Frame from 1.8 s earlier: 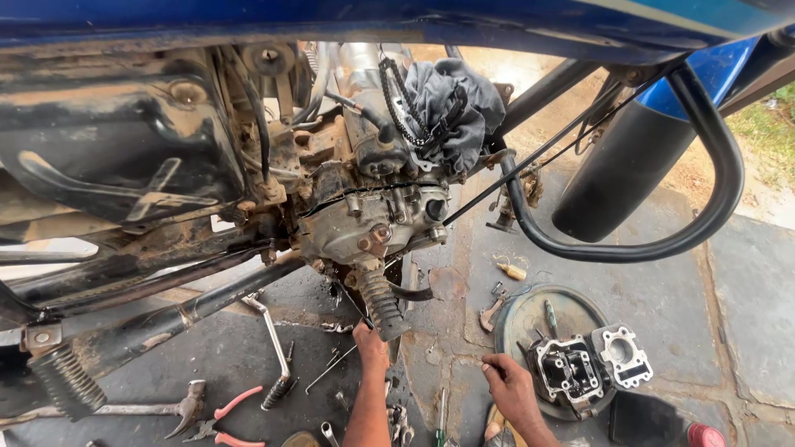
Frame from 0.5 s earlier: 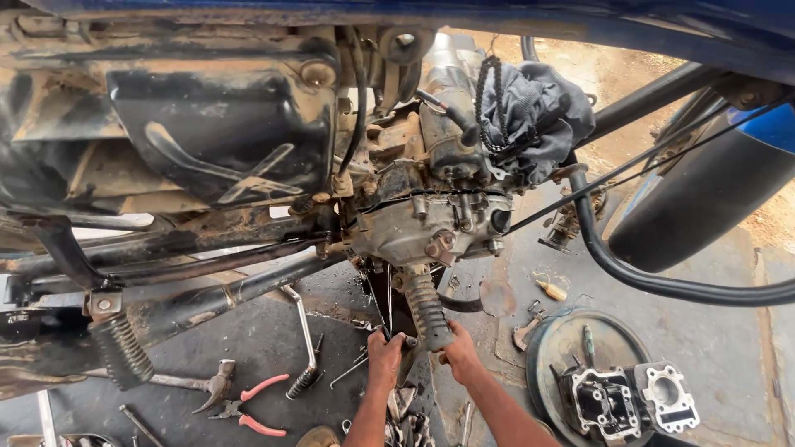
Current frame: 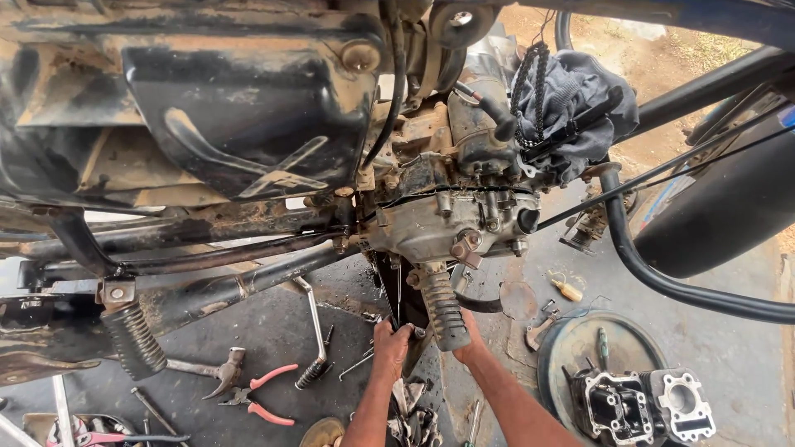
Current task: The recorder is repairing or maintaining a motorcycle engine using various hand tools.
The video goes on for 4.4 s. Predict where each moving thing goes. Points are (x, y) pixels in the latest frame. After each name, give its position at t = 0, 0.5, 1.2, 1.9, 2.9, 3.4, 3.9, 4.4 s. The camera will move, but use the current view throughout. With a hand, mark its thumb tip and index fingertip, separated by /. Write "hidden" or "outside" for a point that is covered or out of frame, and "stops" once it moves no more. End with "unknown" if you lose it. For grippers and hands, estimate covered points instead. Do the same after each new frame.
left hand: (412, 325)/(413, 328) (416, 315)/(412, 318) (426, 348)/(402, 318) (425, 352)/(403, 316) (415, 342)/(405, 311) (417, 344)/(401, 313) (413, 342)/(397, 318) (411, 341)/(394, 318)
right hand: (453, 304)/(445, 307) (450, 301)/(444, 303) (454, 296)/(447, 299) (456, 292)/(448, 295) (451, 286)/(442, 289) (452, 293)/(443, 295) (452, 299)/(446, 302) (452, 300)/(447, 302)

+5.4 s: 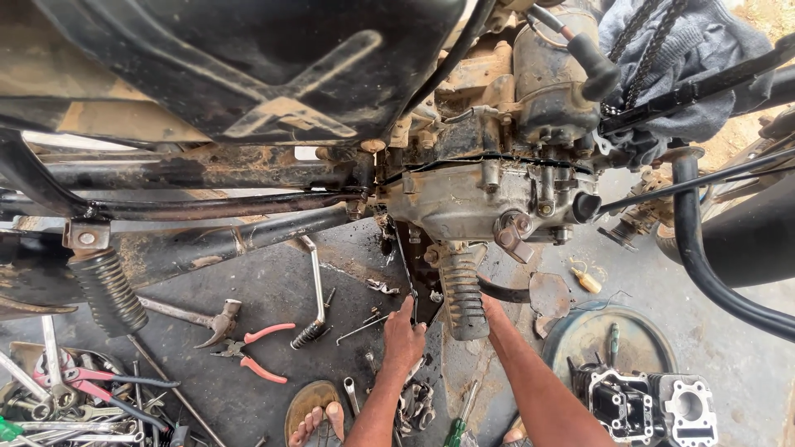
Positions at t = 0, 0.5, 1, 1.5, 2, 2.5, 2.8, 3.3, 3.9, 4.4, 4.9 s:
black oil drain tray: (422, 273) (422, 271) (422, 269) (423, 269) (424, 273) (424, 271) (420, 265) (433, 260) (438, 244) stops
left hand: (421, 326)/(408, 300) (421, 323)/(408, 298) (424, 324)/(410, 298) (427, 326)/(410, 301) outside/(350, 435) (351, 444)/(349, 418) (351, 435)/(348, 410) (334, 426)/(330, 398) (332, 437)/(329, 405) stops
right hand: (466, 287)/(460, 289) (466, 283)/(463, 279) (463, 275)/(459, 270) (461, 273)/(457, 268) (467, 277)/(461, 278) (473, 275)/(454, 279) (452, 275)/(448, 255) (455, 278)/(465, 249) (459, 264)/(470, 243) (459, 257)/(470, 238) (457, 256)/(464, 237)

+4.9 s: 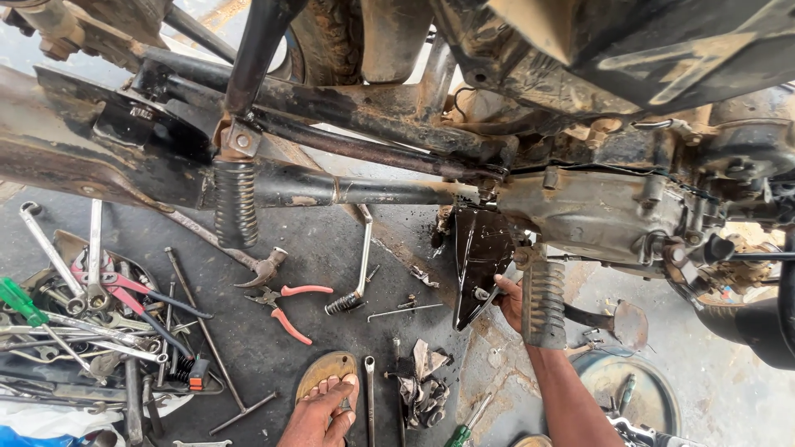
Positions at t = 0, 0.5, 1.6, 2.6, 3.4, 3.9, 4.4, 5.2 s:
left hand: (347, 413)/(348, 381) (348, 421)/(347, 386) (350, 423)/(351, 391) (351, 426)/(354, 396) (354, 418)/(360, 388) (355, 419)/(361, 387) (359, 420)/(360, 385) (367, 416)/(370, 380)
right hand: (498, 277)/(507, 262) (496, 268)/(505, 252) (533, 266)/(524, 264) (533, 276)/(529, 268) (535, 262)/(533, 259) (525, 263)/(531, 256) (517, 255)/(527, 250) (572, 305)/(558, 300)

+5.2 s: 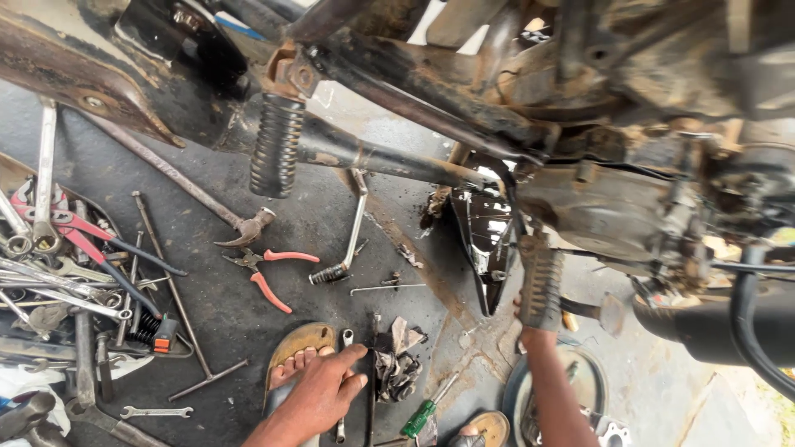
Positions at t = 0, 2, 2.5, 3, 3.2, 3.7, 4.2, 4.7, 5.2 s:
black oil drain tray: (486, 242) (547, 295) (519, 276) (509, 276) (500, 283) (484, 279) (483, 284) (474, 287) (471, 288)
oil-stained crumpled rag: (397, 360) hidden hidden hidden hidden hidden (460, 409) (459, 427) (459, 427)
right hand: (547, 291)/(534, 286) (448, 380)/(448, 380) (503, 332)/(502, 332) (494, 331)/(492, 329) (489, 329)/(487, 330) (481, 334)/(475, 333) (435, 388)/(430, 386) (541, 387)/(544, 380) (539, 377)/(543, 368)

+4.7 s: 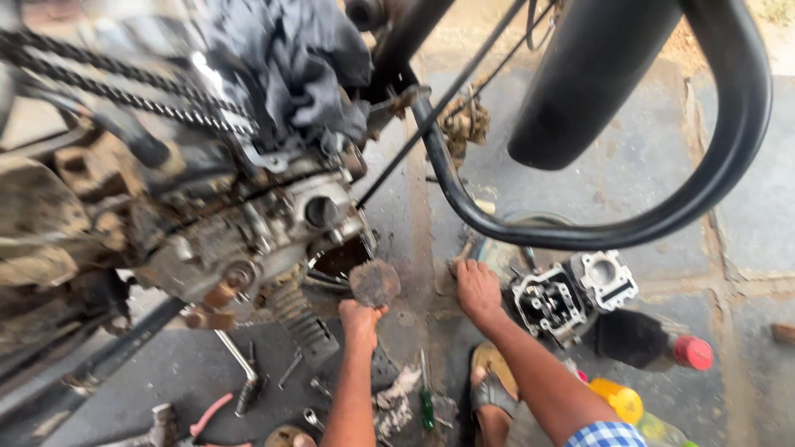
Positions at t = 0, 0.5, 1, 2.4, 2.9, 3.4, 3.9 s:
black oil drain tray: (340, 261) (343, 259) (355, 243) (344, 211) (346, 205) (339, 198) (340, 212)
small brown scrap piece: (461, 258) (447, 250) (445, 285) hidden hidden hidden hidden
left hand: (380, 308)/(379, 295) (382, 301)/(382, 295) (381, 287)/(364, 276) (371, 269)/(352, 263) (371, 259)/(350, 254) (367, 253)/(345, 246) (359, 311)/(332, 300)
right hand: (464, 275)/(463, 267) (451, 274)/(447, 266) (459, 310)/(452, 298) (408, 140)/(413, 134) (358, 117)/(359, 108) (364, 118)/(360, 107) (447, 211)/(450, 199)

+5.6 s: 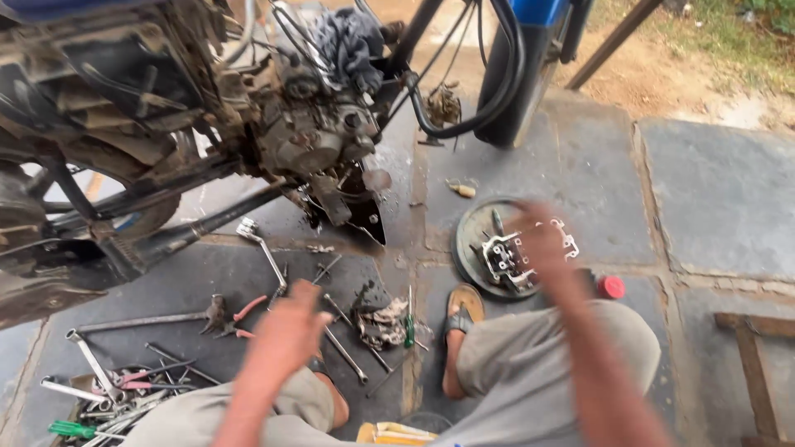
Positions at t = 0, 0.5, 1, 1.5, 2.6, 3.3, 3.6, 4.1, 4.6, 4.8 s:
grey metal engine side cover: (317, 143) (317, 143) (317, 143) (317, 143) (311, 127) (306, 127) stops

